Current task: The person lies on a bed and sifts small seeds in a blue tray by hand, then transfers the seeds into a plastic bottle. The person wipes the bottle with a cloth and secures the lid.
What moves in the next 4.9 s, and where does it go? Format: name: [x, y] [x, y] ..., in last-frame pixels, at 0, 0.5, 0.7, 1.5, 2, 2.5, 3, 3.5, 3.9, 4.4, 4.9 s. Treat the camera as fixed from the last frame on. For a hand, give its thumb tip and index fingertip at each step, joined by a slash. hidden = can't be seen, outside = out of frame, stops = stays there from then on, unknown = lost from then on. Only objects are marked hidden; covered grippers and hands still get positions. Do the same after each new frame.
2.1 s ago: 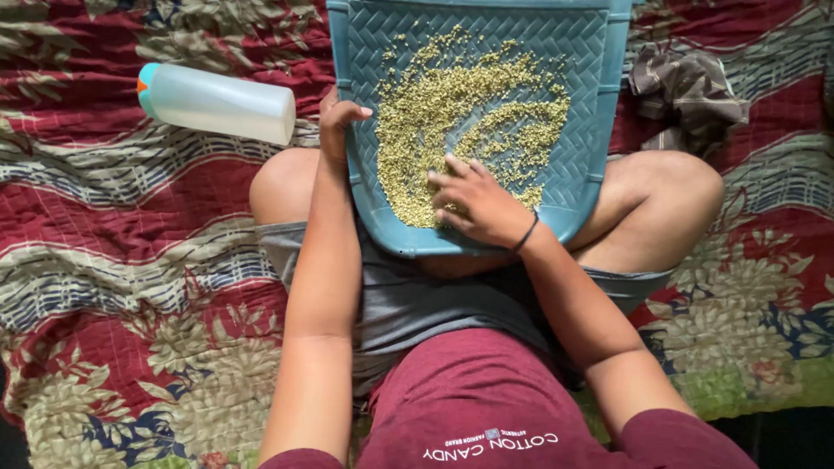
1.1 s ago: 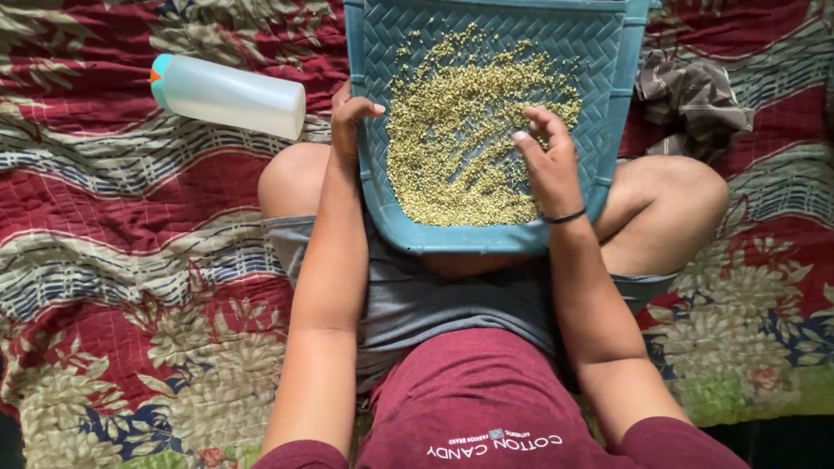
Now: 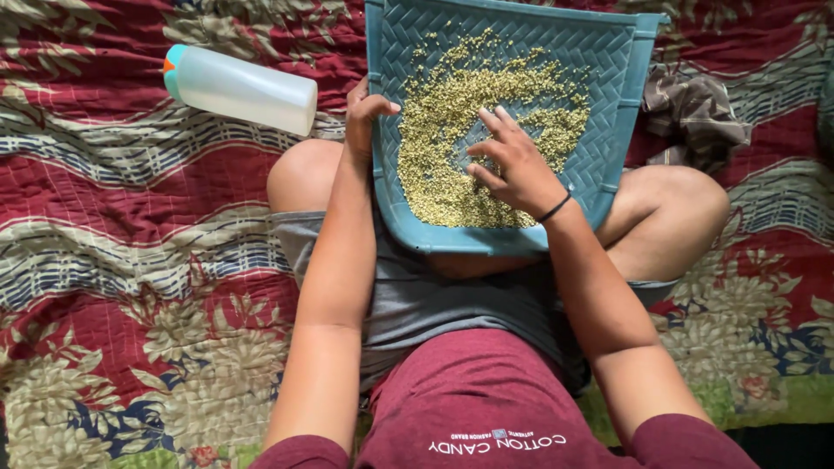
pile of small yellow-green seeds: [474, 133] [476, 132] [473, 130] [474, 133] [484, 132] [478, 134] [483, 132] [491, 131] [492, 140] stops
right hand: [469, 170]/[472, 154] [452, 181]/[455, 174] [457, 161]/[460, 153] [444, 179]/[451, 174] [420, 192]/[433, 184] [455, 230]/[455, 225] [433, 228]/[424, 210] [445, 212]/[431, 187] [471, 127]/[464, 102] [573, 118]/[595, 97] [506, 134]/[503, 127]

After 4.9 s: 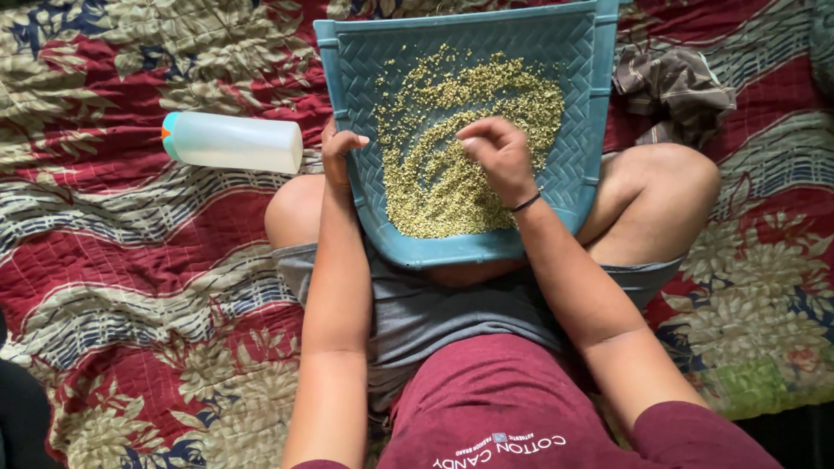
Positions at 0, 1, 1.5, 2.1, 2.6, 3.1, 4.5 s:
blue plastic winnowing tray: [469, 135] [474, 133] [476, 131] [473, 131] [474, 133] [459, 120] [451, 121]
pile of small yellow-green seeds: [459, 149] [456, 149] [461, 139] [462, 144] [463, 144] [463, 153] [456, 192]
left hand: [356, 139]/[363, 105] [361, 132]/[365, 105] [362, 129]/[368, 105] [362, 129]/[368, 103] [354, 144]/[360, 107] [342, 145]/[353, 125] [348, 201]/[347, 164]
right hand: [468, 142]/[464, 135] [542, 94]/[536, 79] [437, 246]/[402, 219] [545, 113]/[546, 102] [599, 130]/[615, 115] [572, 134]/[568, 126] [561, 148]/[555, 115]

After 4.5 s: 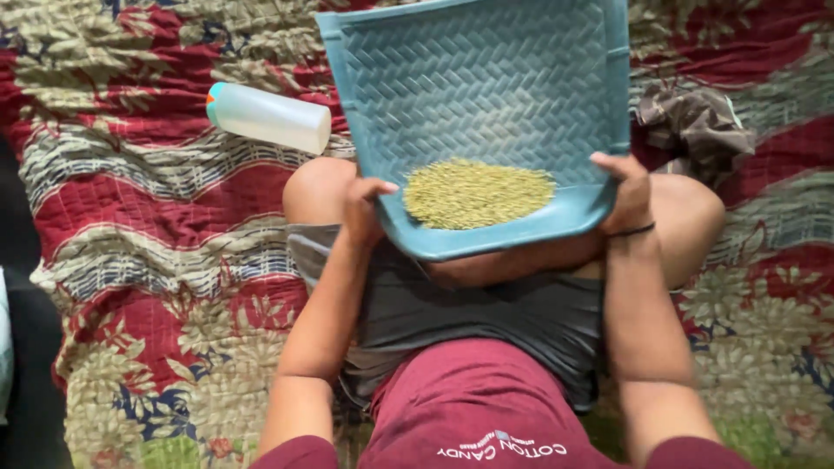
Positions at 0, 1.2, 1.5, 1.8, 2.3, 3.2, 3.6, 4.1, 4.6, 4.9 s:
blue plastic winnowing tray: [485, 125] [464, 134] [494, 119] [480, 119] [441, 135] [447, 107] [453, 119] [460, 152] [460, 160] [466, 166]
pile of small yellow-green seeds: [477, 194] [471, 189] [493, 179] [468, 180] [452, 192] [420, 166] [421, 195] [423, 198] [417, 201] [407, 192]
left hand: [374, 184]/[380, 150] [349, 172]/[356, 132] [370, 177]/[370, 134] [360, 174]/[371, 131] [323, 168]/[339, 146] [335, 166]/[340, 124] [344, 156]/[353, 118] [342, 166]/[362, 124] [345, 171]/[365, 137] [349, 174]/[367, 136]
right hand: [587, 168]/[587, 137] [571, 192]/[576, 151] [602, 187]/[593, 152] [585, 182]/[583, 165] [552, 181]/[554, 140] [571, 146]/[569, 114] [557, 174]/[551, 143] [540, 220]/[579, 177] [440, 272]/[418, 252] [398, 227]/[381, 202]

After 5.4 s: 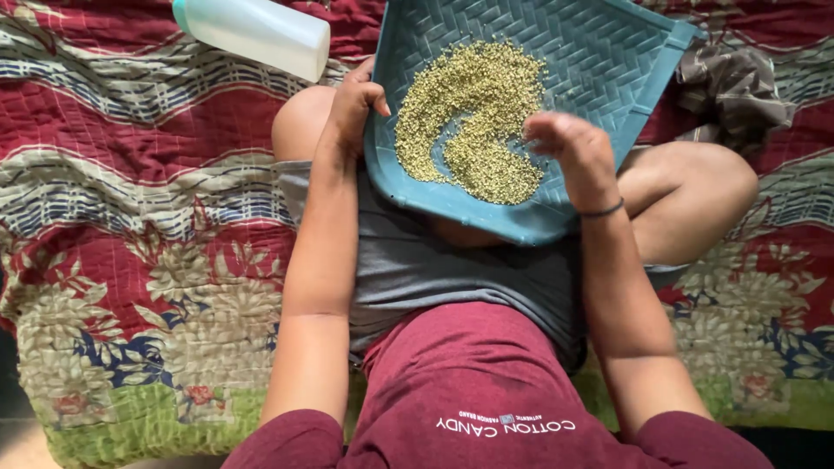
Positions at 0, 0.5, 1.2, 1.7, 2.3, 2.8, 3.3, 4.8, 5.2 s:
pile of small yellow-green seeds: [474, 117] [478, 113] [496, 113] [495, 110] [491, 105] [491, 105] [493, 104] [498, 112] [496, 111]
right hand: [564, 123]/[534, 120] [476, 195]/[460, 188] [546, 162]/[536, 150] [459, 263]/[444, 198] [475, 160]/[472, 149] [473, 159]/[474, 154] [527, 120]/[530, 121] [562, 167]/[564, 152] [542, 207]/[534, 202]

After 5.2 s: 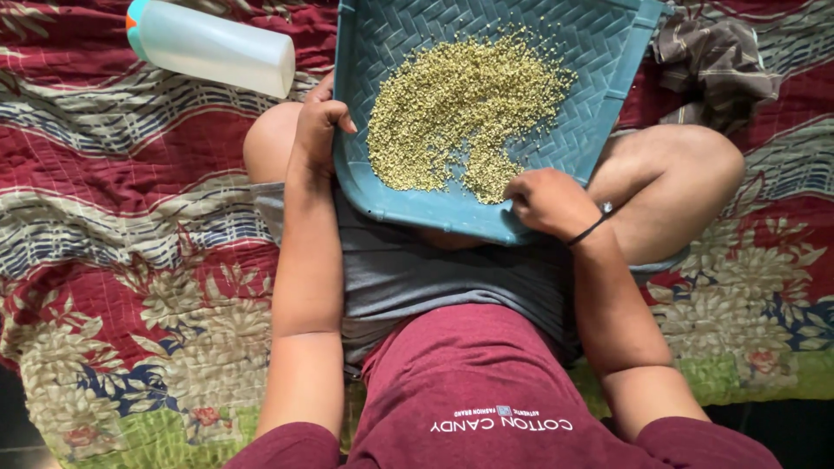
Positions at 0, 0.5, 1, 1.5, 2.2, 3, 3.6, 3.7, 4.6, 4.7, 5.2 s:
right hand: [517, 204]/[509, 199] [500, 164]/[481, 137] [495, 195]/[486, 165] [423, 249]/[414, 203] [498, 137]/[492, 106] [388, 169]/[377, 133] [529, 128]/[521, 103] [511, 147]/[511, 125] [420, 177]/[427, 121] [416, 203]/[411, 171] [496, 158]/[505, 122]

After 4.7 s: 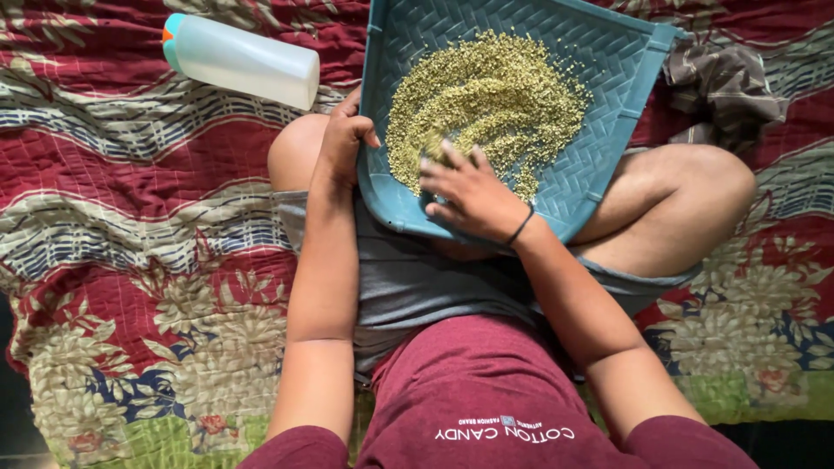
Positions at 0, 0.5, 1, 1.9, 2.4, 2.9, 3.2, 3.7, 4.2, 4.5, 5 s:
right hand: [430, 211]/[425, 180] [510, 170]/[519, 135] [485, 156]/[498, 113] [481, 192]/[467, 157] [531, 184]/[526, 159] [482, 166]/[499, 110] [457, 212]/[447, 171] [489, 128]/[511, 73] [456, 196]/[441, 188] [504, 145]/[492, 141] [535, 148]/[540, 124]

